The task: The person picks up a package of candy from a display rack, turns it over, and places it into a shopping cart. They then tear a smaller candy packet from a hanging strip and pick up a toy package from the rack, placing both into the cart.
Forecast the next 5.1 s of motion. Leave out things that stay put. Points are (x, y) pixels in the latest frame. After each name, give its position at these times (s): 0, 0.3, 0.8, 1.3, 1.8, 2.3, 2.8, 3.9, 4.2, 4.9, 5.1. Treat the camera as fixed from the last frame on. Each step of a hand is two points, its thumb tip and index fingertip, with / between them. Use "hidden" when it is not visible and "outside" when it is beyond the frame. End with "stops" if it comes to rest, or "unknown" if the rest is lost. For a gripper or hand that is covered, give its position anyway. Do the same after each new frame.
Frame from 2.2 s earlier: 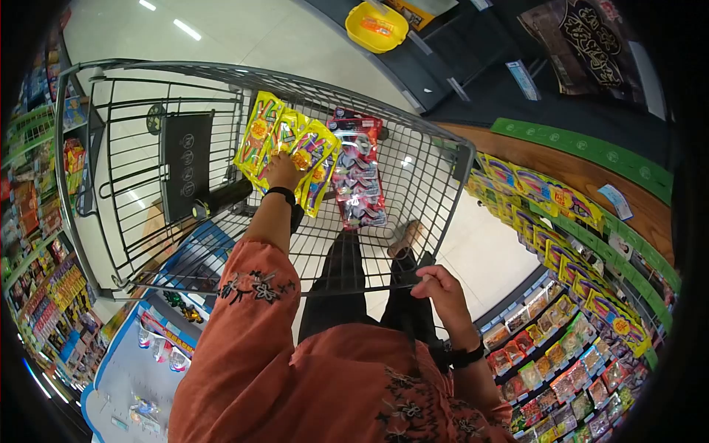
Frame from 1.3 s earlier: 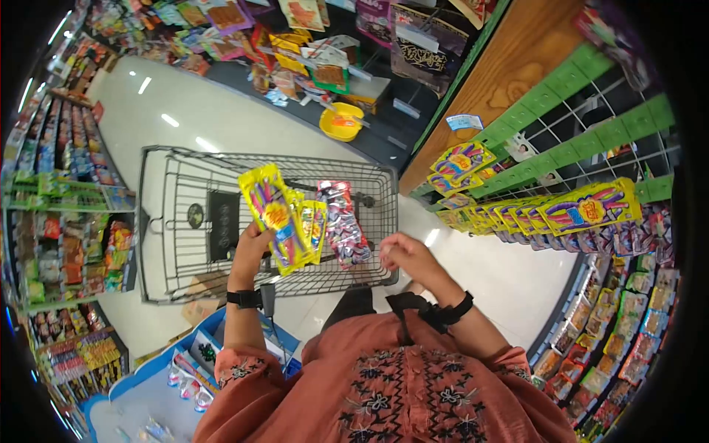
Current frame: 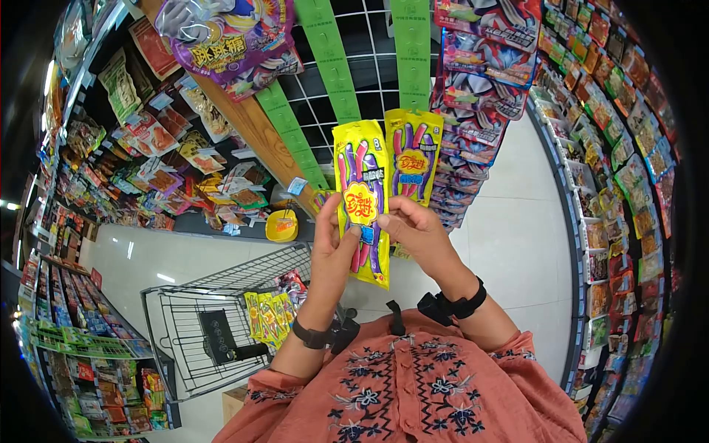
yellow pack of purple and pink candy sticks: (361, 204) (364, 200) (343, 213) (342, 214) (351, 208) (413, 197) (416, 180) (413, 146) (412, 150) (411, 141) (408, 137)
left hand: (359, 230)/(339, 196) (361, 229)/(343, 195) (327, 222)/(357, 213) (311, 220)/(362, 206) (330, 211)/(375, 206) (412, 207)/(386, 176) (419, 102)/(411, 100) (401, 66)/(389, 73) (402, 68)/(391, 76) (397, 89)/(385, 82) (387, 115)/(374, 100)
right hand: (382, 218)/(376, 211) (387, 214)/(380, 209) (360, 248)/(339, 228) (403, 224)/(384, 224) (412, 217)/(394, 216) (427, 189)/(417, 186) (436, 160)/(416, 165) (444, 117)/(426, 131) (442, 119)/(425, 134) (448, 166)/(441, 152) (444, 179)/(438, 169)

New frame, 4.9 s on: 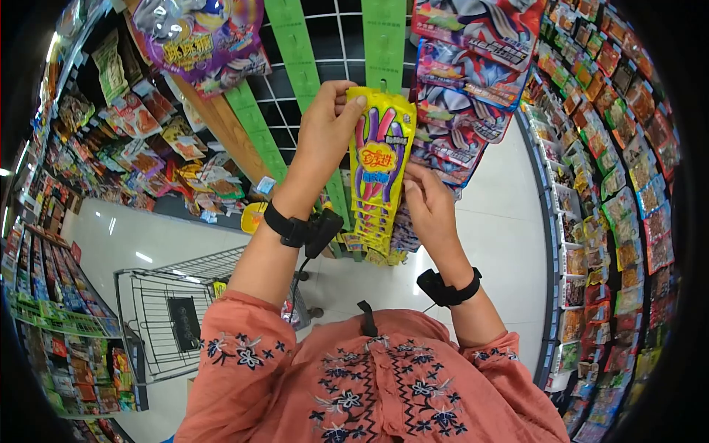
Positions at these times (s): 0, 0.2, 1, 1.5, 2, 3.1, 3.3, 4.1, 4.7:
yellow pack of rainbow candy strips: hidden hidden (234, 307) (234, 307) (241, 310) (237, 253) (265, 239) (347, 236) (349, 242)
left hand: (365, 99)/(355, 89) (351, 126)/(341, 108) (230, 316)/(234, 321) (233, 315)/(230, 319) (248, 320)/(244, 325) (223, 288)/(224, 275) (237, 271)/(248, 264) (320, 232)/(330, 212) (335, 179)/(339, 168)
right hand: (413, 184)/(409, 169) (409, 197)/(405, 185) (277, 287)/(277, 290) (273, 302)/(274, 305) (277, 303)/(279, 307) (240, 248)/(236, 246) (272, 234)/(267, 232) (364, 241)/(352, 232) (366, 246)/(354, 240)

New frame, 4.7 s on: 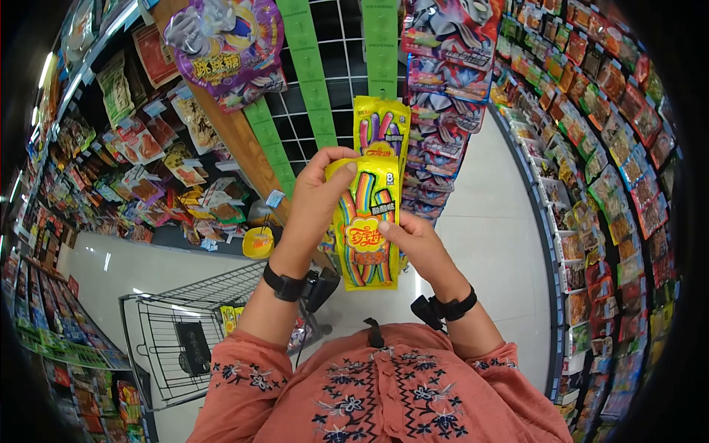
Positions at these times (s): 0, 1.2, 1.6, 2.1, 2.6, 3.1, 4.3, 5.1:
yellow pack of rainbow candy strips: (367, 227) (383, 124) (381, 127) (382, 127) (385, 134) (394, 136) (382, 133) (386, 130)
left hand: (356, 166)/(356, 159) (374, 54)/(363, 55) (371, 56)/(360, 57) (375, 52)/(364, 60) (373, 61)/(358, 59) (371, 46)/(376, 59) (375, 53)/(375, 67) (381, 53)/(372, 70)
right hand: (383, 224)/(370, 224) (411, 112)/(401, 127) (407, 112)/(399, 126) (407, 111)/(398, 126) (410, 118)/(399, 131) (420, 124)/(412, 138) (407, 121)/(401, 138) (410, 108)/(404, 120)

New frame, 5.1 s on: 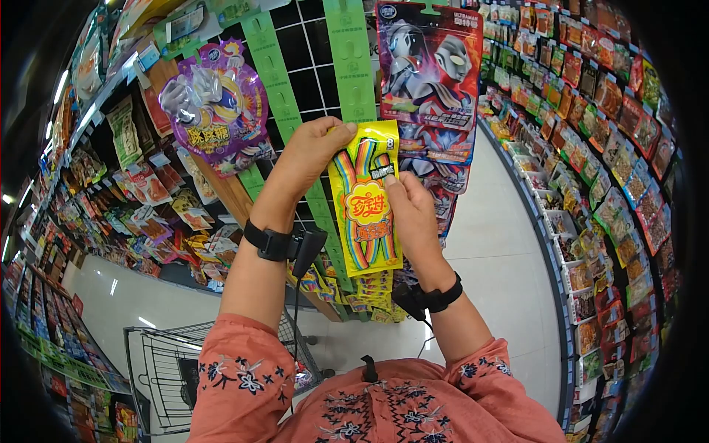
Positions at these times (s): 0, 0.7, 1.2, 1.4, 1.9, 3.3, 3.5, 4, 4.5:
yellow pack of rainbow candy strips: hidden hidden hidden hidden hidden (225, 361) (225, 361) (231, 363) (249, 367)
left hand: (356, 125)/(350, 143) (354, 134)/(341, 146) (354, 142)/(349, 146) (349, 149)/(342, 141) (337, 212)/(330, 197) (220, 356)/(225, 362) (226, 365)/(226, 370) (241, 366)/(228, 367) (247, 372)/(249, 375)

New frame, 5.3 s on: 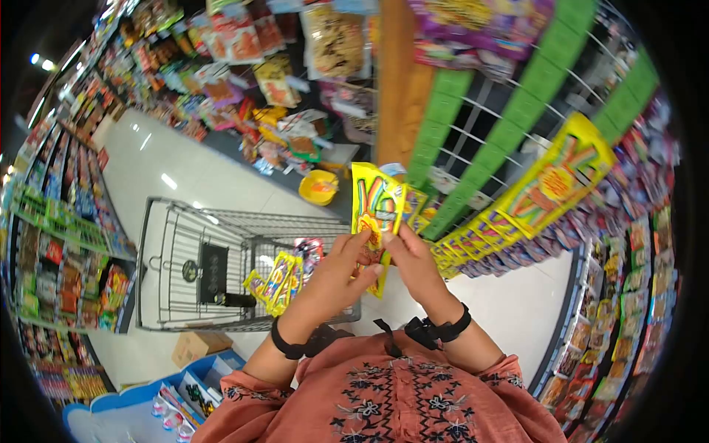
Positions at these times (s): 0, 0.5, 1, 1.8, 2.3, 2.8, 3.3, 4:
yellow pack of rainbow candy strips: (373, 227) (499, 267) (553, 267) (578, 258) (586, 246) (543, 239) (547, 248) (560, 234)
left hand: (375, 267)/(370, 233) (522, 205)/(516, 198) (592, 209)/(585, 217) (626, 192)/(616, 201) (606, 207)/(589, 201) (559, 239)/(571, 273) (551, 248)/(560, 288) (566, 242)/(573, 281)
right hand: (385, 238)/(377, 227) (518, 264)/(502, 253) (563, 270)/(548, 254) (594, 256)/(584, 239) (614, 253)/(604, 234) (602, 264)/(589, 235) (584, 259)/(575, 255) (600, 243)/(587, 238)

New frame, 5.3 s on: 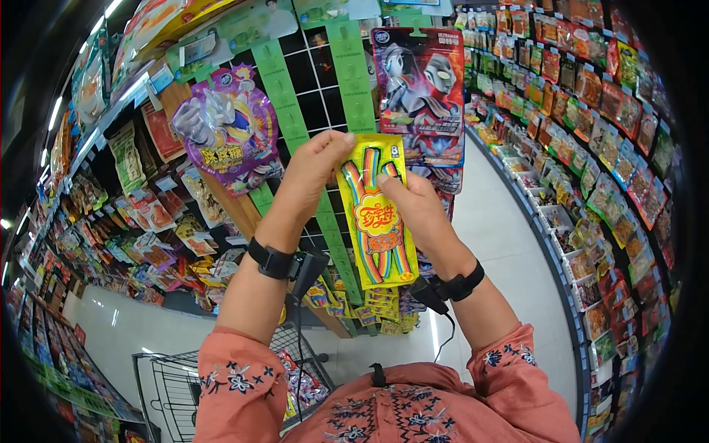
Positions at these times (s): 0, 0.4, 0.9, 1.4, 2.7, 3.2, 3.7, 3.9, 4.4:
yellow pack of rainbow candy strips: (377, 212) (374, 191) (369, 168) (372, 170) (378, 181) stops
left hand: (349, 138)/(355, 145) (350, 111)/(354, 124) (343, 98)/(334, 107) (350, 98)/(334, 105) (333, 211)/(327, 197) (291, 363)/(288, 365) (235, 387)/(240, 394) (233, 392)/(238, 399) (265, 400)/(259, 402)
right hand: (382, 177)/(367, 178) (389, 158)/(381, 149) (384, 140)/(381, 115) (386, 139)/(385, 119) (399, 218)/(394, 203) (331, 322)/(329, 325) (293, 354)/(293, 356) (292, 361)/(293, 364) (288, 372)/(290, 375)

